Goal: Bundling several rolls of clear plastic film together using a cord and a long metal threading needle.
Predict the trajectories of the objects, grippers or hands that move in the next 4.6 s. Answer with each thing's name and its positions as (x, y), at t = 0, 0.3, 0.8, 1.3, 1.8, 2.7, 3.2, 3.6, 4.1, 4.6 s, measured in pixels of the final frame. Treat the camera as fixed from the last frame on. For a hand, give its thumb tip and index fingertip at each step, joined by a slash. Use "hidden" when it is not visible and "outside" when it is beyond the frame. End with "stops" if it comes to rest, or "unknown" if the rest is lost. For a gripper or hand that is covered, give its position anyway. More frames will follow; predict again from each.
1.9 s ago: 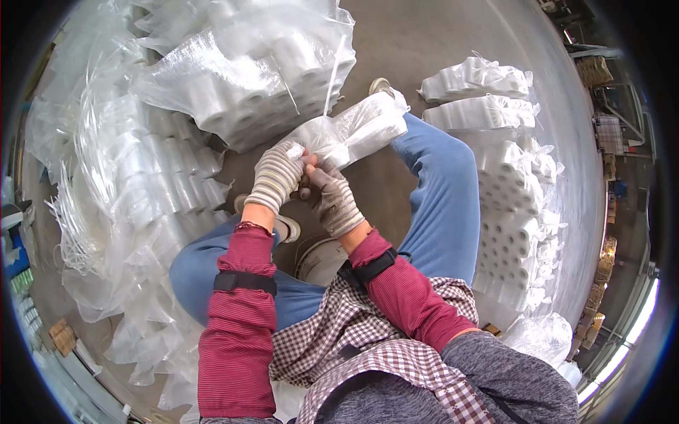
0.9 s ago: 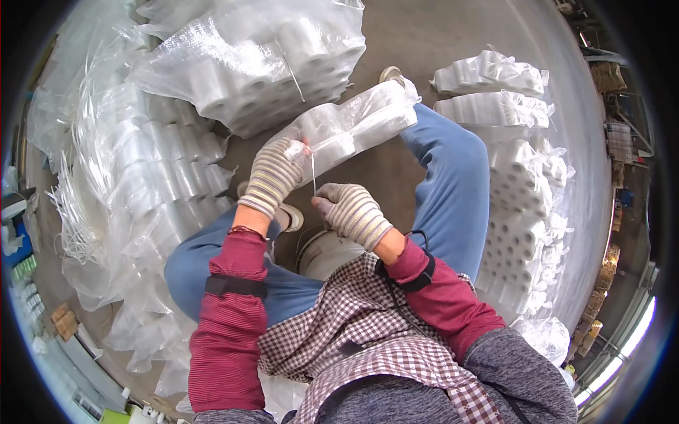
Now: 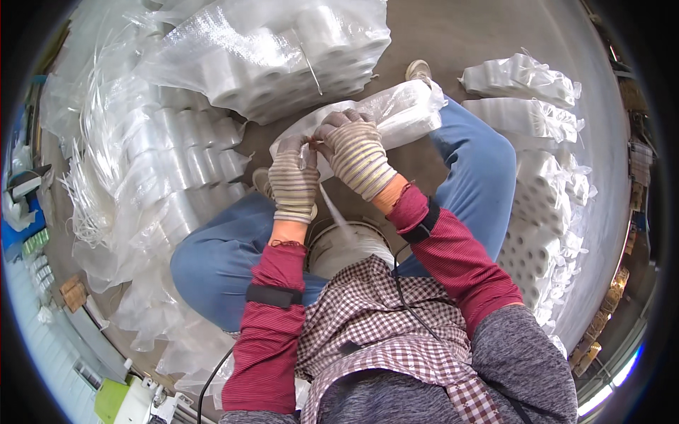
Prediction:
tied plastic bag of clear film rolls: (363, 122) (361, 122) (364, 122) (364, 125) (359, 133) (350, 144) (352, 134) stops
long metal threading needle: hidden hidden hidden hidden hidden hidden hidden hidden (293, 140) (270, 150)
white plastic cord: (335, 212) (343, 202) (340, 194) (335, 192) (302, 157) (313, 182) (299, 176) (293, 167) (326, 161) (313, 167)
left hand: (315, 145)/(309, 137) (310, 154)/(304, 148) (296, 142)/(302, 144) (311, 149)/(311, 146) (278, 164)/(280, 153) (277, 169)/(279, 174) (271, 159)/(274, 159) (281, 150)/(281, 141) (295, 149)/(299, 149) (279, 163)/(270, 146)
right hand: (321, 146)/(323, 135) (320, 147)/(324, 139) (320, 149)/(323, 142) (321, 151)/(325, 144) (327, 158)/(327, 150) (327, 169)/(324, 159) (300, 167)/(300, 157) (296, 154)/(296, 150) (353, 128)/(353, 117) (371, 136)/(376, 121)

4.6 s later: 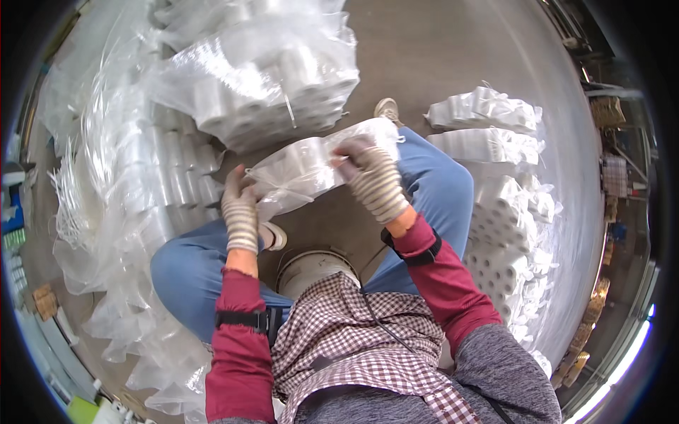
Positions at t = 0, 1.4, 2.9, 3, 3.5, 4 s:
tied plastic bag of clear film rolls: (320, 164) (454, 73) (441, 52) stops
left hand: (256, 187)/(249, 170) (469, 80)/(458, 90) (361, 126)/(366, 112) (242, 145)/(244, 126) (212, 221)/(215, 209) (168, 290)/(176, 287)
right hand: (339, 162)/(344, 149) (508, 64)/(502, 66) (513, 128)/(511, 124) (516, 199)/(511, 195) (553, 130)/(518, 89) (390, 295)/(383, 295)

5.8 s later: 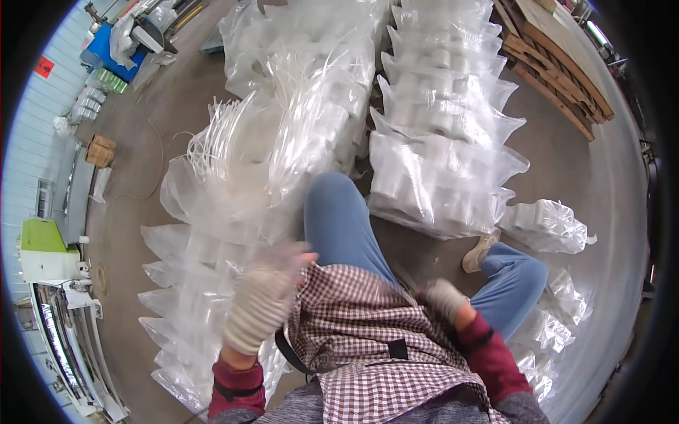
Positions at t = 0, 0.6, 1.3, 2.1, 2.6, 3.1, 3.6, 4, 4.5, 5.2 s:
long metal threading needle: hidden (268, 161) hidden hidden hidden (493, 291) (470, 280) (461, 280) (460, 282) (498, 286)
white plastic cord: hidden hidden (599, 308) hidden hidden hidden (468, 337) (480, 282) (472, 284) (478, 269)
left hand: (299, 281)/(308, 261) (283, 180)/(266, 156) (338, 183)/(337, 166) (513, 347)/(511, 346) (492, 340)/(490, 342) (486, 322)/(491, 306) (474, 300)/(473, 300) (460, 288)/(462, 290) (454, 294)/(459, 288) (458, 284)/(460, 281)
right hand: (415, 291)/(418, 292) (311, 124)/(314, 132) (616, 338)/(618, 330) (523, 342)/(521, 333) (548, 337)/(538, 326) (525, 302)/(512, 299) (494, 297)/(487, 289) (484, 292)/(480, 289) (472, 292)/(472, 293) (464, 295)/(461, 293)

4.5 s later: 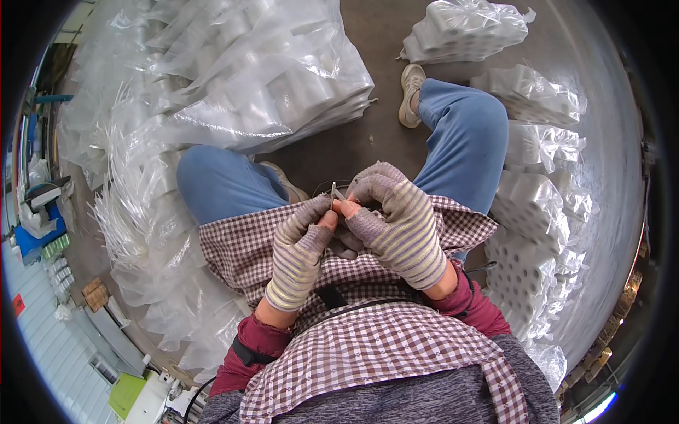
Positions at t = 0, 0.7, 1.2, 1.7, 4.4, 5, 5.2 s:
loose-topped plastic bag of clear film rolls: (284, 104) (284, 104) (284, 104) (267, 101) (304, 114) (306, 96) (306, 102)
long metal threading needle: (333, 197) (392, 167) (439, 144) (356, 41) hidden (388, 113) (378, 95)
white plastic cord: (341, 195) (347, 163) (351, 143) hidden (478, 197) (478, 186) (483, 187)
left hand: (331, 219)/(339, 204) (335, 199)/(333, 194) (272, 169)/(274, 170) (210, 133)/(207, 128) (371, 109)/(375, 86) (387, 100)/(386, 77) (387, 102)/(390, 85)
right hand: (346, 208)/(354, 203) (351, 209)/(352, 204) (438, 153)/(426, 124) (361, 84)/(365, 38) (403, 109)/(409, 108) (415, 104)/(394, 81) (403, 88)/(389, 79)

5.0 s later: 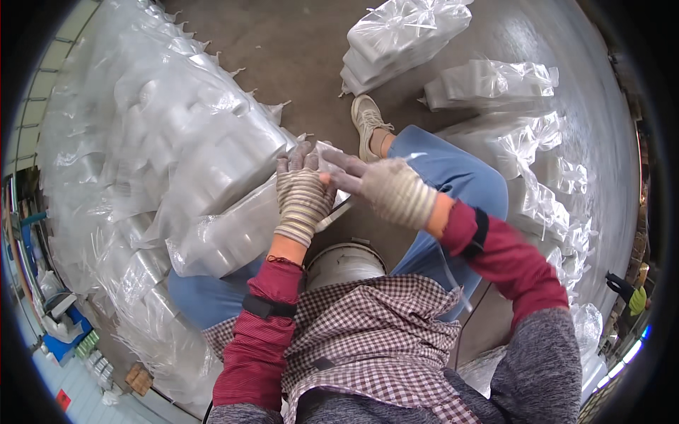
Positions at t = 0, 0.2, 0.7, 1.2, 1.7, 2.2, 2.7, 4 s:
long metal threading needle: (334, 215) (321, 192) (345, 157) (329, 211) (335, 213) (345, 210) (302, 160) (367, 201)
white plastic cord: (446, 265) (453, 257) (354, 248) (377, 275) (397, 297) (398, 288) (385, 241) (401, 111)
left hand: (336, 181)/(327, 153) (335, 183)/(334, 162) (324, 187)/(327, 168) (312, 181)/(310, 166) (316, 191)/(321, 174) (320, 191)/(323, 177) (322, 193)/(326, 179) (323, 169)/(319, 157)
right hand: (361, 190)/(330, 176) (345, 173)/(327, 165) (335, 169)/(327, 193) (333, 228)/(330, 239) (341, 236)/(348, 241) (349, 224)/(357, 226) (339, 166)/(348, 161) (417, 177)/(402, 168)

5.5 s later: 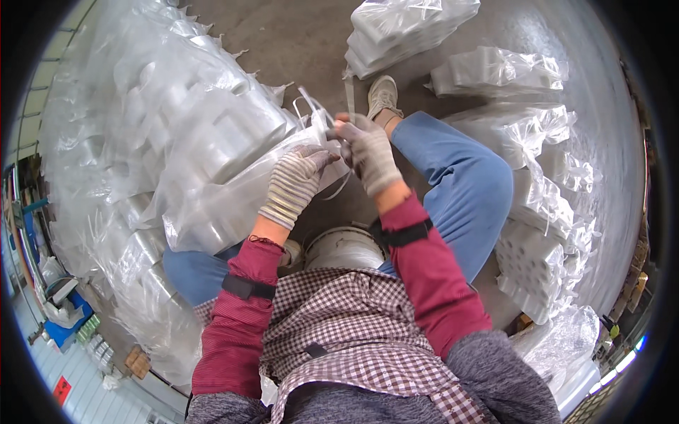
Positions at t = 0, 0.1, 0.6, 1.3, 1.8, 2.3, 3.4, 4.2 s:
loose-topped plastic bag of clear film rolls: (246, 196) (249, 197) (251, 194) (248, 198) (251, 198) (262, 191) (264, 198) (261, 200)
long metal threading needle: (314, 106) (326, 103) (369, 140) (304, 106) (339, 109) (363, 126) (389, 140) (331, 140)
white plastic cord: (339, 187) (334, 196) (352, 201) (424, 130) (345, 202) (386, 209) (361, 206) (351, 115)
left hand: (321, 162)/(337, 154) (322, 163)/(336, 154) (332, 144)/(319, 140) (320, 141)/(321, 142) (318, 149)/(321, 141) (285, 151)/(288, 155) (345, 158)/(348, 153) (331, 151)/(329, 155)
right hand: (333, 124)/(333, 126) (333, 136)/(334, 135) (349, 153)/(349, 154) (322, 134)/(325, 124) (332, 141)/(329, 144) (356, 150)/(362, 161) (368, 137)/(373, 155) (343, 163)/(346, 158)

